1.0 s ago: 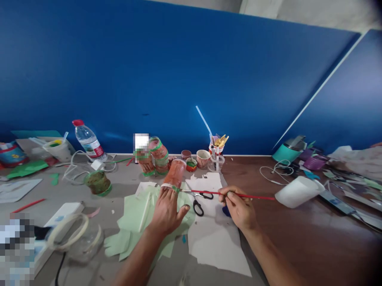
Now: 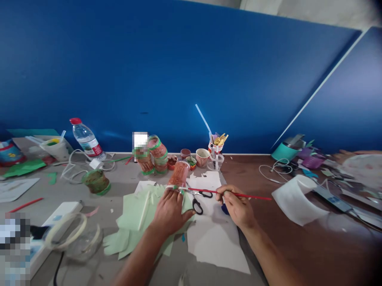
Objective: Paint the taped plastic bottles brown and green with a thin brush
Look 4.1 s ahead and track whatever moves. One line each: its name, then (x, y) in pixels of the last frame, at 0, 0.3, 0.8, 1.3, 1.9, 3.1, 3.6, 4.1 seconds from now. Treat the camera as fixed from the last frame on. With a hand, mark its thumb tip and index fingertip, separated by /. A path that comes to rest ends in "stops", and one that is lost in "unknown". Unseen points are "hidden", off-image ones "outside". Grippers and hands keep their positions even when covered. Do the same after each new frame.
brown painted plastic bottle with green rim: (178, 176) (179, 176) (177, 177) (181, 178) (184, 182) (179, 175) hidden hidden
thin red paintbrush: (227, 194) (231, 190) (232, 189) (235, 191) (239, 190) (228, 194) stops
left hand: (192, 211)/(183, 200) (192, 211)/(184, 198) (190, 210)/(182, 196) (193, 216)/(185, 203) (195, 220)/(188, 201) (154, 180)/(171, 174) unknown
right hand: (225, 192)/(220, 193) (231, 189)/(226, 190) (232, 188)/(227, 189) (232, 189)/(229, 191) (234, 187)/(231, 191) (227, 192)/(221, 193) (227, 194)/(222, 195) (225, 195)/(219, 197)

